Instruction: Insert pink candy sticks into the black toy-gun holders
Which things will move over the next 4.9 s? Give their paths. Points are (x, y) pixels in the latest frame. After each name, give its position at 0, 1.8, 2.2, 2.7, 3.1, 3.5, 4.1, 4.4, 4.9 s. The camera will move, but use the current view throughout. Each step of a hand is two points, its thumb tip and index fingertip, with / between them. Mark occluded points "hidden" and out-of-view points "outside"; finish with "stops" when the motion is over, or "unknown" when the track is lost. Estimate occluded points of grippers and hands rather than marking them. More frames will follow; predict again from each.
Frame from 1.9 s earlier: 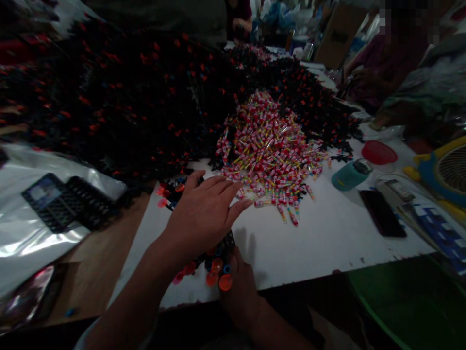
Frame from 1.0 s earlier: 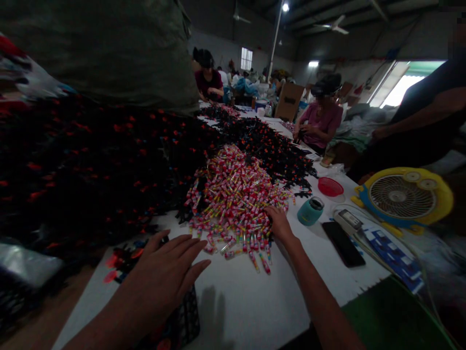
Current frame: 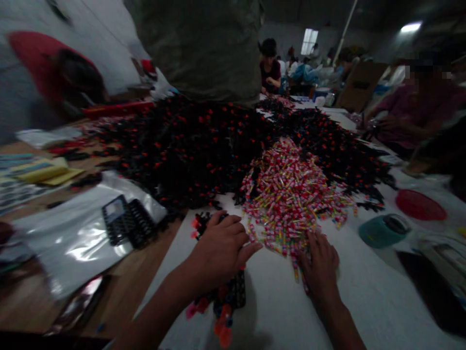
stack of black racks with orange and blue toy tips: (218, 274) (114, 256) (135, 244) stops
bunch of black toy guns: hidden (232, 186) (232, 195) (220, 234) (220, 233) (223, 231) (225, 225) stops
left hand: (259, 245)/(249, 250) (133, 242)/(145, 222) (223, 273)/(224, 247) (239, 250)/(223, 229) (235, 251)/(221, 231) (236, 251)/(223, 230) (237, 248)/(224, 229) (237, 248)/(225, 228) (240, 247)/(226, 228)
right hand: (301, 251)/(308, 234) (216, 176)/(222, 158) (228, 183)/(226, 167) (226, 218)/(221, 206) (325, 294)/(320, 277) (323, 270)/(317, 257) (315, 247)/(309, 239) (315, 244)/(304, 232) (313, 238)/(307, 232)

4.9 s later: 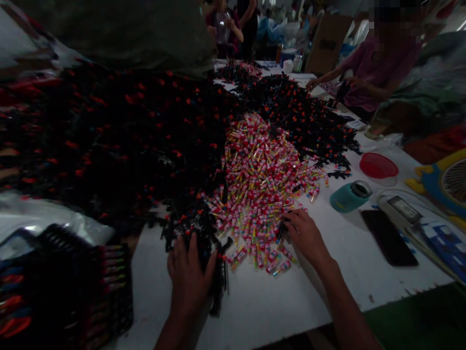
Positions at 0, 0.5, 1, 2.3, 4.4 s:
pink candy stick: hidden hidden (299, 206) (293, 266) hidden
left hand: (212, 253)/(192, 236) (210, 253)/(192, 236) (211, 255)/(189, 238) (222, 279)/(212, 274) (194, 292)/(197, 274)
right hand: (288, 223)/(282, 217) (311, 214)/(309, 213) (298, 207)/(302, 210) (285, 260)/(287, 262) unknown

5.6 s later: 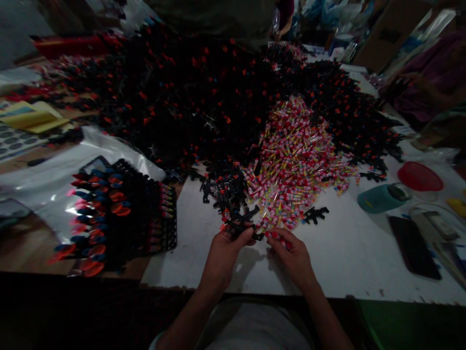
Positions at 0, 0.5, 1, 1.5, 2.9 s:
black toy gun with orange tip: (242, 228) (243, 226) (244, 227) (244, 228) (313, 217)
pink candy stick: (279, 239) (280, 237) (279, 238) (275, 246) (329, 223)
left hand: (254, 230)/(251, 226) (255, 227)/(252, 224) (256, 227)/(253, 224) (256, 229)/(254, 224) (284, 234)/(290, 221)
right hand: (270, 238)/(267, 234) (270, 235)/(268, 231) (270, 237)/(266, 231) (270, 244)/(263, 238) (323, 224)/(324, 217)

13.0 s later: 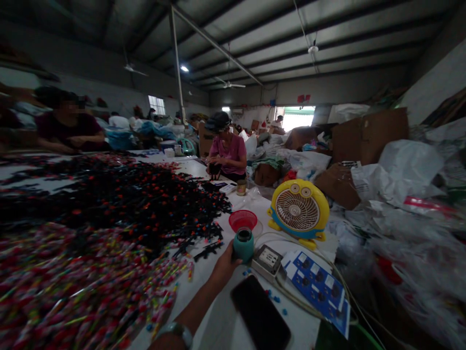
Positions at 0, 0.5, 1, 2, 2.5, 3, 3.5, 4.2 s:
teal bottle: (243, 246) (249, 258) stops
left hand: (241, 261)/(238, 240) outside unknown

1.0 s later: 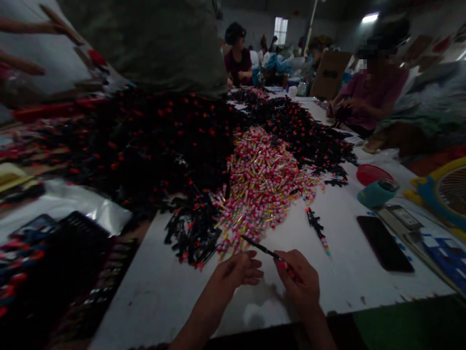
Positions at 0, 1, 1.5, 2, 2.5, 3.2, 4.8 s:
black toy gun with orange tip: (261, 248) (213, 261) (213, 265) (215, 265) (215, 264) (286, 229) (286, 229)
pink candy stick: (289, 269) (237, 270) (236, 275) (240, 279) (238, 282) hidden (297, 250)
left hand: (249, 254)/(259, 260) (223, 261)/(225, 255) (223, 263)/(224, 261) (227, 262)/(227, 259) (227, 263)/(227, 254) (195, 243)/(184, 237) (198, 252)/(197, 246)
right hand: (278, 263)/(273, 255) (239, 268)/(236, 261) (239, 277)/(236, 267) (241, 281)/(239, 269) (237, 280)/(239, 271) (290, 246)/(293, 238) unknown

